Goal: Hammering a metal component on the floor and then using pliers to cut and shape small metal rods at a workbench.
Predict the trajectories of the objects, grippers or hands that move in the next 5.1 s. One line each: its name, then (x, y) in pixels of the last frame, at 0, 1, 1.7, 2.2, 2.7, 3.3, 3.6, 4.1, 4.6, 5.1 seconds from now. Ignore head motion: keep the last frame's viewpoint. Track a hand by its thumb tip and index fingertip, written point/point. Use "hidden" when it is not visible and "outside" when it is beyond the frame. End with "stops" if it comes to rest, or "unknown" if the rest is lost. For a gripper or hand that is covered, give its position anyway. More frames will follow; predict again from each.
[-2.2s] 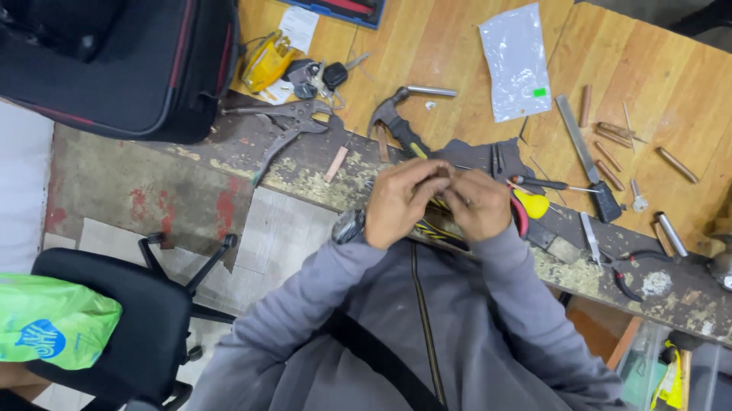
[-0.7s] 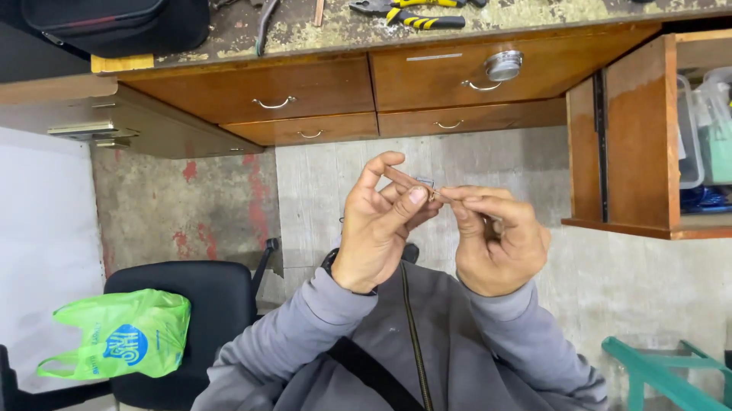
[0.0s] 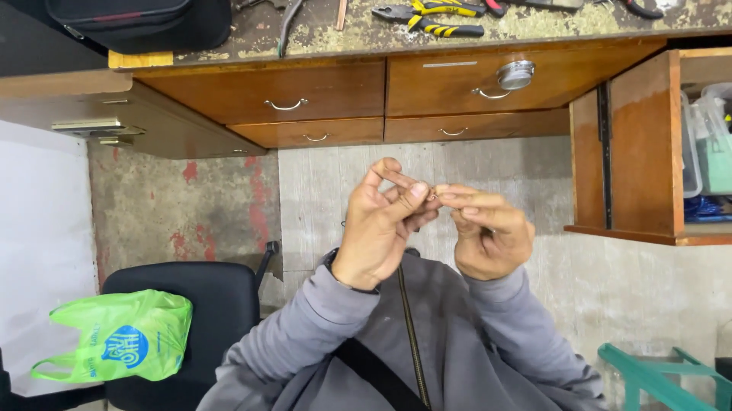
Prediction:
flattened copper tube: (405, 182) (368, 166) (375, 177) (371, 169) (367, 157) (366, 142) (376, 164) (365, 157) (396, 165) (383, 163)
thin metal rod: hidden (423, 201) (410, 203) (401, 198) (388, 186) (383, 185) hidden hidden hidden (460, 138)
left hand: (420, 183)/(400, 165) (381, 170)/(381, 160) (381, 172)/(385, 167) (382, 170)/(387, 166) (378, 161)/(382, 159) (379, 151)/(381, 145) (387, 170)/(383, 155) (366, 153)/(367, 149) (394, 171)/(400, 159) (351, 159)/(361, 158)
right hand: (453, 204)/(463, 214) (418, 202)/(423, 204) (424, 208)/(408, 197) (413, 210)/(399, 198) (396, 200)/(389, 185) (388, 191)/(381, 177) (386, 185)/(378, 177) (389, 173)/(394, 161) (419, 144)/(419, 140) (489, 131)/(495, 128)

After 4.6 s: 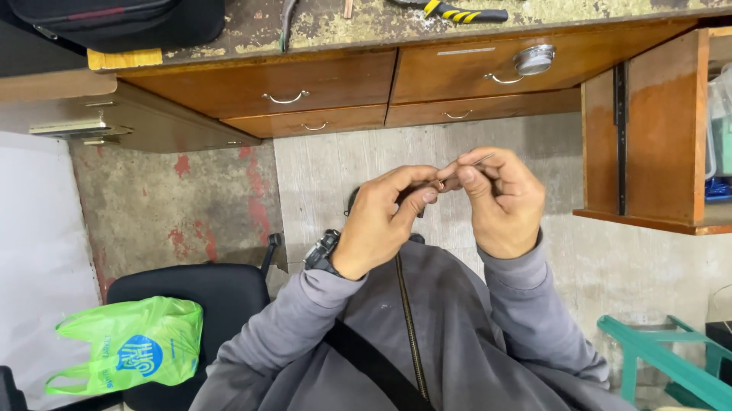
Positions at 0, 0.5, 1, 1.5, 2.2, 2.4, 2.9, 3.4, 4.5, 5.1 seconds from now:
flattened copper tube: (436, 185) (425, 186) (413, 187) (417, 192) (409, 163) (394, 125) (367, 52) outside (351, 8) hidden
thin metal rod: hidden (514, 160) (434, 184) (437, 188) hidden hidden hidden outside hidden hidden
left hand: (434, 192)/(440, 177) (385, 178)/(394, 176) (403, 187)/(412, 183) (409, 189)/(420, 185) (399, 164)/(406, 158) (387, 133)/(395, 127) (349, 56)/(357, 45) (341, 14)/outside (351, 11)/(353, 0) (344, 5)/outside
right hand: (463, 164)/(462, 158) (551, 154)/(556, 150) (461, 174)/(474, 171) (456, 184)/(464, 191) (441, 161)/(448, 170) (411, 122)/(416, 122) (354, 33)/(354, 28) outside outside outside

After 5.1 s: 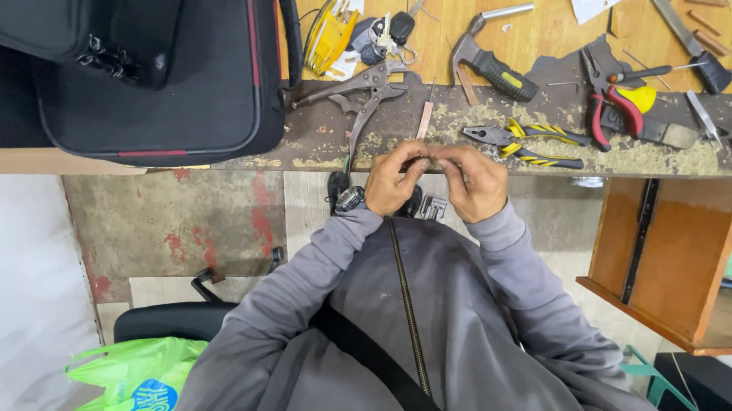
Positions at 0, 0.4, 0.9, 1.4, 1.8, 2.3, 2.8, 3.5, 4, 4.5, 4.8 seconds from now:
yellow and black combination pliers: (515, 142) (515, 142) (497, 157) (471, 172) (472, 182) (470, 179) (470, 175) (490, 172) (472, 180) (489, 192) (482, 191)
right hand: (440, 156)/(434, 154) (464, 161)/(483, 124) (501, 180)/(515, 141) (475, 198)/(493, 153) (474, 205)/(497, 159) (474, 204)/(497, 161) (471, 205)/(497, 164) (487, 200)/(505, 161) (469, 208)/(495, 167) (479, 214)/(509, 167) (476, 214)/(509, 169)

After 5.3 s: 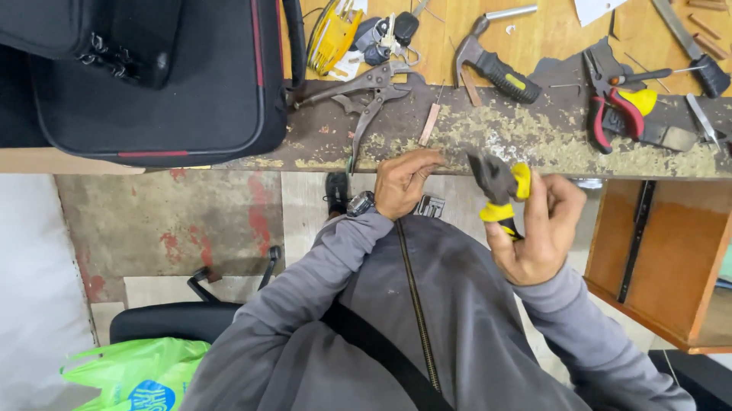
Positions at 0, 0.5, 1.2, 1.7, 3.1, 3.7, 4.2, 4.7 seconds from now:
thin metal rod: hidden hidden hidden hidden hidden hidden (472, 156) (458, 173)
yellow and black combination pliers: (506, 196) (499, 191) (497, 194) (491, 183) (500, 141) (513, 125) stops
left hand: (433, 160)/(446, 157) (433, 163)/(444, 161) (433, 160)/(445, 156) (434, 162)/(446, 156) (438, 161)/(453, 147) (452, 167)/(463, 144) (452, 167)/(462, 163) (454, 180)/(455, 188)
right hand: (485, 213)/(517, 165) (483, 219)/(516, 171) (481, 215)/(514, 169) (478, 213)/(506, 168) (494, 161)/(520, 129) (467, 166)/(473, 139) (500, 148)/(489, 149) (493, 161)/(488, 161)

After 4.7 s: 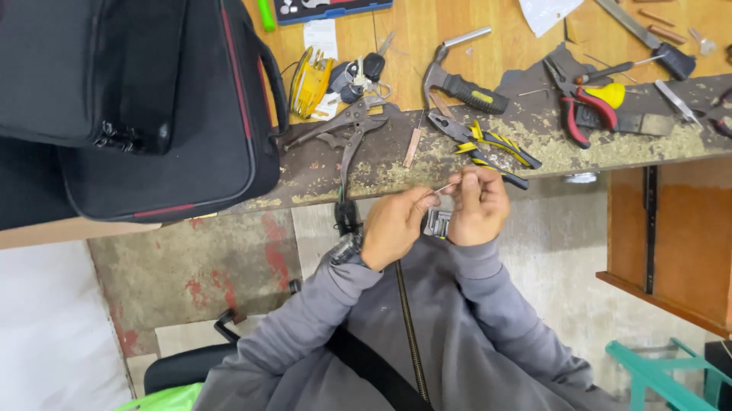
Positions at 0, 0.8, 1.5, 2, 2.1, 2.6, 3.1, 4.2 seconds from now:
thin metal rod: (440, 190) (511, 188) (428, 169) (415, 200) (414, 212) (432, 207) (449, 164) (437, 178)
metal locking pliers: (352, 123) (352, 123) (358, 118) (367, 197) (365, 200) (391, 210) (409, 210) (421, 209)
left hand: (436, 197)/(439, 204) (389, 214)/(393, 225) (361, 150)/(341, 110) (387, 215)/(381, 213) (390, 228)/(388, 210) (402, 233)/(400, 170) (404, 231)/(415, 168) (416, 230)/(426, 175)
right hand: (473, 174)/(469, 174) (546, 170)/(538, 173) (432, 150)/(424, 149) (425, 181)/(417, 180) (422, 186)/(415, 183) (421, 191)/(419, 164) (459, 159)/(461, 141) (448, 173)/(442, 164)

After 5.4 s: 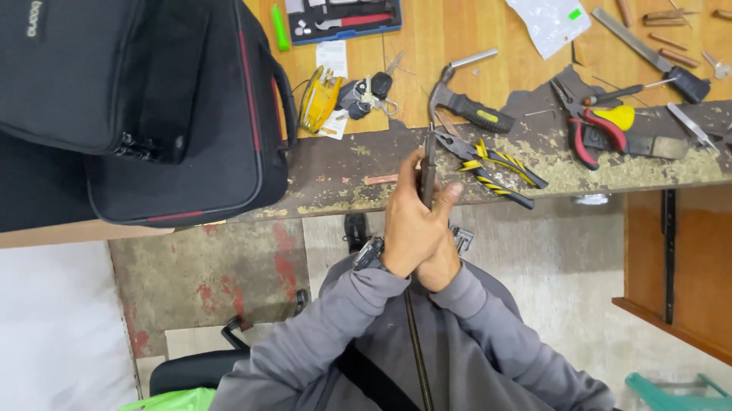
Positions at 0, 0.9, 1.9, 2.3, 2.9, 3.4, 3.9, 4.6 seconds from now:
thin metal rod: (431, 128) (430, 131) (416, 139) (412, 141) (377, 193) (382, 201) (379, 201) (377, 206)
yellow and black combination pliers: (478, 160) (478, 160) (478, 160) (478, 160) (475, 160) (416, 224) (406, 225) (406, 231)
metal locking pliers: (428, 171) (425, 166) (415, 147) (411, 147) (353, 208) (358, 219) stops
left hand: (454, 183)/(426, 151) (448, 168)/(432, 161) (454, 155)/(446, 165) (446, 155)/(440, 172) (359, 210)/(342, 211) (362, 227)/(341, 232) (362, 225)/(344, 228) (362, 222)/(344, 225)
right hand: (399, 262)/(410, 217) (440, 231)/(449, 210) (430, 195)/(439, 188) (422, 204)/(432, 201) (484, 193)/(500, 171) (429, 258)/(423, 241) (420, 259)/(414, 244) (423, 263)/(421, 245)

